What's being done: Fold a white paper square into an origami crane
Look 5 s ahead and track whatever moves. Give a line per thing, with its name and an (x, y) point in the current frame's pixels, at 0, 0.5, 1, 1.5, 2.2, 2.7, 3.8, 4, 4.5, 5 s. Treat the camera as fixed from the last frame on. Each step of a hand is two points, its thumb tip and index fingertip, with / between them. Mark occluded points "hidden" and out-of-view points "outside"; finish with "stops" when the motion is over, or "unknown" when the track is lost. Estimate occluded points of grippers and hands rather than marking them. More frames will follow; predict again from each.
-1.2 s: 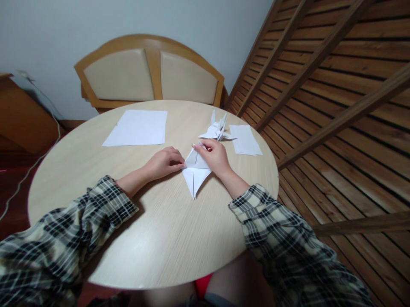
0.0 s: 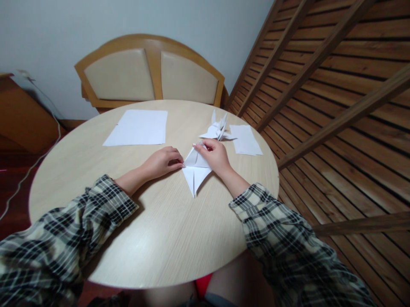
partly folded white origami paper: (195, 168) (195, 168) (191, 162) (187, 165) (188, 167) (186, 165) (184, 165) stops
right hand: (192, 144)/(199, 151) (190, 145)/(196, 152) (192, 156)/(190, 152) (192, 161)/(189, 158) (197, 163)/(195, 162) (195, 162)/(193, 157) (200, 163)/(195, 166) (196, 163)/(196, 167) (193, 164)/(192, 167) (192, 163)/(192, 166)

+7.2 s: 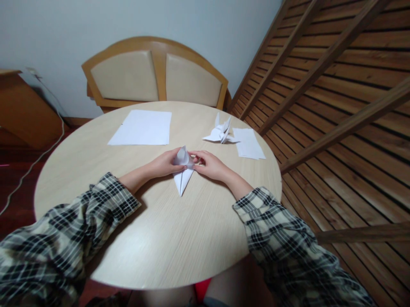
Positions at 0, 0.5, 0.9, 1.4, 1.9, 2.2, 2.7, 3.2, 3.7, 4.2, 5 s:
left hand: (185, 167)/(187, 157) (185, 168)/(188, 158) (184, 168)/(188, 158) (185, 165)/(188, 158) (185, 166)/(187, 157) (185, 166)/(187, 157) (186, 165)/(187, 157) (186, 166)/(188, 156) (187, 151)/(187, 150) (186, 150)/(186, 151) (184, 148)/(184, 150)
right hand: (192, 166)/(186, 155) (196, 165)/(192, 165) (196, 166)/(192, 165) (190, 168)/(191, 161) (183, 185)/(185, 152) (190, 171)/(188, 159) (193, 163)/(190, 164) (191, 164)/(191, 166) (192, 164)/(193, 166) (187, 162)/(190, 165) (192, 160)/(189, 152)

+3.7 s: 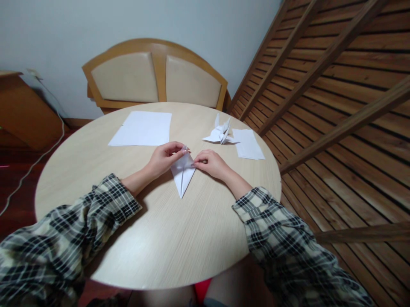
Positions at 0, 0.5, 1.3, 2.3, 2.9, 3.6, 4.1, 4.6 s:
partly folded white origami paper: (183, 171) (189, 173) (186, 174) (181, 175) (178, 174) (176, 178) (179, 176) (182, 179)
left hand: (187, 152)/(187, 151) (186, 151)/(186, 152) (184, 149)/(183, 150) (179, 144)/(180, 151) (179, 143)/(179, 152) (179, 143)/(179, 151) (175, 141)/(178, 148) (175, 143)/(181, 148)
right hand: (192, 165)/(193, 167) (186, 162)/(190, 166) (192, 160)/(189, 153) (184, 165)/(183, 144) (182, 166)/(180, 145) (178, 166)/(182, 146) (182, 156)/(181, 165) (182, 155)/(187, 166)

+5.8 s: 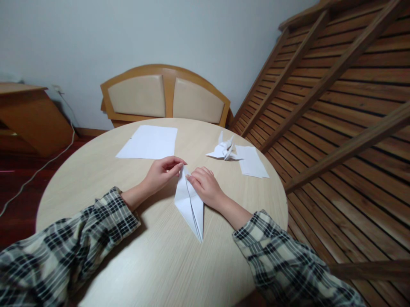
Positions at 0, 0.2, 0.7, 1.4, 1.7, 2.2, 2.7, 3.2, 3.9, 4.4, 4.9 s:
left hand: (183, 165)/(185, 166) (183, 165)/(185, 166) (183, 163)/(185, 167) (189, 167)/(182, 176) (189, 168)/(184, 173) (189, 170)/(187, 172) (189, 168)/(186, 173) (188, 167)/(185, 174) (185, 164)/(184, 172) stops

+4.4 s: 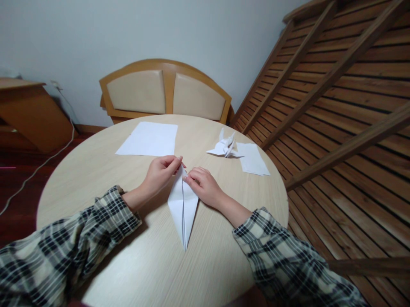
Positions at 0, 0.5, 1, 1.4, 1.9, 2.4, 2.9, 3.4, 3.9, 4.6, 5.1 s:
left hand: (183, 158)/(182, 170) (186, 162)/(182, 170) (184, 161)/(181, 168) (186, 160)/(183, 170) (189, 167)/(183, 172) (190, 167)/(185, 174) (188, 166)/(183, 175) (188, 167)/(183, 176) (189, 170)/(184, 179) (191, 171)/(184, 180) (195, 176)/(188, 183)
right hand: (182, 176)/(191, 186) (183, 174)/(192, 185) (182, 174)/(191, 185) (185, 172)/(191, 184) (185, 175)/(193, 182) (188, 172)/(193, 181) (191, 168)/(194, 178) (188, 170)/(191, 176) (188, 168)/(192, 175) (191, 168)/(193, 175) (192, 167)/(194, 173)

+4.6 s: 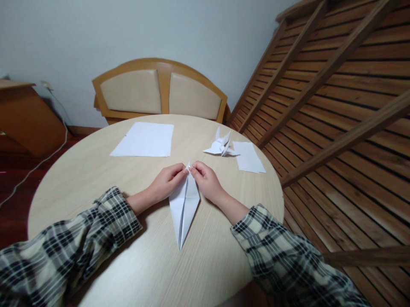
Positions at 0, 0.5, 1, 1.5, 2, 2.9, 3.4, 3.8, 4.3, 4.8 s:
partly folded white origami paper: (184, 199) (185, 200) (185, 202) (186, 203) (186, 203) (184, 203) (185, 203) (183, 190) stops
left hand: (189, 171)/(182, 180) (193, 176)/(185, 183) (193, 178)/(186, 184) (194, 180)/(189, 185) (195, 180)/(186, 186) (194, 180)/(186, 186) (195, 180)/(186, 186) (188, 168)/(178, 175) (186, 166)/(179, 173) (187, 167)/(183, 173)
right hand: (188, 168)/(191, 175) (190, 167)/(191, 172) (189, 166)/(192, 173) (194, 160)/(191, 170) (193, 162)/(195, 171) (198, 158)/(197, 169) (195, 161)/(196, 172) (190, 166)/(193, 177) (187, 170)/(191, 177) (185, 172)/(190, 179)

